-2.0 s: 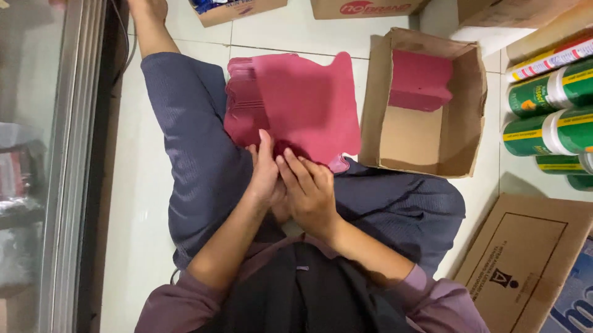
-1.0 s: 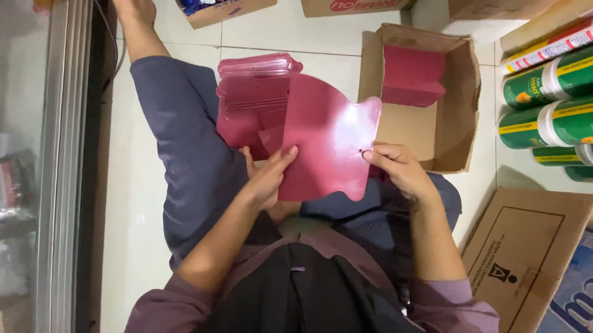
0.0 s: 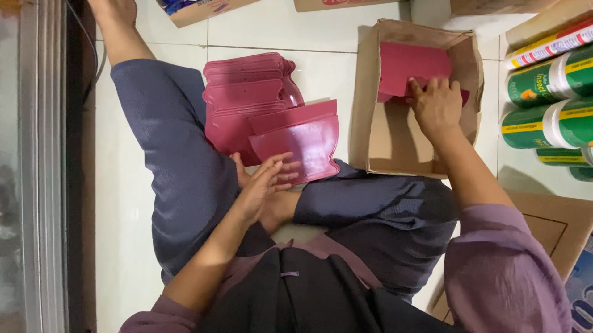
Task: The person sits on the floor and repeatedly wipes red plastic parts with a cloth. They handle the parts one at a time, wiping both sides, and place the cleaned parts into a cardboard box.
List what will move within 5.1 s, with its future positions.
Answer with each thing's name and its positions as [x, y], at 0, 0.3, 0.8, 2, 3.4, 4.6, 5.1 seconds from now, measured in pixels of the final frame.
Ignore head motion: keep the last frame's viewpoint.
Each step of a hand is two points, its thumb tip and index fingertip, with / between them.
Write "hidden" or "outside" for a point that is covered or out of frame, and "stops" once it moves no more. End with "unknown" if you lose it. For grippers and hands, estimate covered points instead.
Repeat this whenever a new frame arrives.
red plastic sheet with wavy edge: [414, 71] [410, 69] [406, 70] [404, 85] stops
red plastic sheet with wavy edge: [296, 149] [296, 149] [296, 149] [289, 149] [295, 152] [293, 171] [286, 177]
dark maroon cloth: [462, 96] [460, 78] hidden [339, 158] [341, 159] [316, 124] [387, 124]
left hand: [285, 159]/[297, 150] [285, 164]/[295, 156] [276, 163]/[283, 152] [252, 164]/[257, 153] [285, 186]/[271, 181] [278, 163]/[294, 152] [259, 167]/[234, 158]
right hand: [415, 99]/[412, 82] [412, 87]/[411, 82] [423, 83]/[426, 75] [312, 174]/[310, 167] [312, 182]/[304, 158] [300, 154]/[305, 120] [408, 106]/[392, 97]

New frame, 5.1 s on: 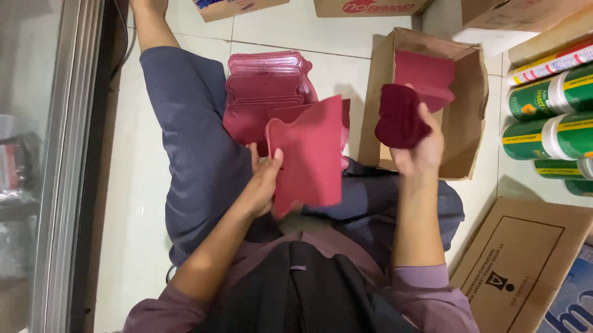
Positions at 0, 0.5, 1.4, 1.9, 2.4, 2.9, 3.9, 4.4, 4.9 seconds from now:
red plastic sheet with wavy edge: [307, 157] [312, 155] [315, 155] [319, 159] [321, 152] [336, 149] [343, 149] [343, 144] [325, 121]
dark maroon cloth: [401, 117] [318, 135] [408, 120] [364, 106] [336, 128] [312, 142] [315, 122] [305, 128] [314, 145]
left hand: [281, 147]/[253, 142] [292, 139]/[271, 136] [285, 145]/[249, 144] [275, 143]/[242, 144] [307, 149]/[253, 144] [295, 148]/[248, 145] [296, 137]/[257, 143] [257, 125]/[253, 138] [281, 106]/[305, 111]
right hand: [423, 100]/[407, 92] [299, 154]/[311, 120] [422, 115]/[420, 96] [356, 123]/[355, 100] [314, 154]/[328, 120] [298, 163]/[299, 136] [302, 146]/[297, 119] [289, 153]/[293, 127] [314, 167]/[316, 146]

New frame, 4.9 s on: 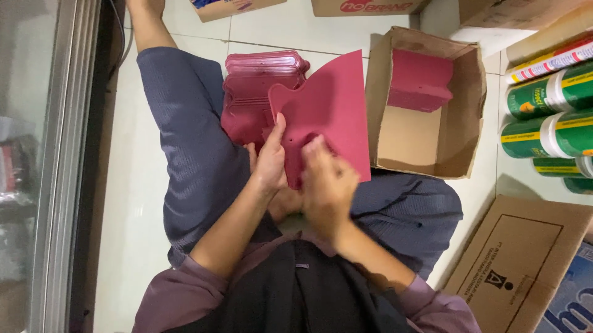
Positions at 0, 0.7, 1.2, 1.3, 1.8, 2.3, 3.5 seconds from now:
red plastic sheet with wavy edge: [322, 122] [317, 132] [310, 108] [304, 110] [304, 144] [323, 163] [291, 116]
dark maroon cloth: [312, 146] [372, 175] [305, 159] [305, 151] [330, 111] [307, 102] [344, 140]
left hand: [279, 107]/[302, 112] [289, 95]/[265, 132] [297, 131]/[293, 134] [285, 144]/[267, 142] [277, 164]/[264, 145] [310, 185]/[315, 178] [253, 118]/[277, 114]
right hand: [312, 169]/[313, 147] [362, 164]/[357, 149] [297, 182]/[296, 156] [302, 162]/[301, 138] [319, 136]/[326, 111] [299, 130]/[302, 100] [354, 156]/[345, 148]

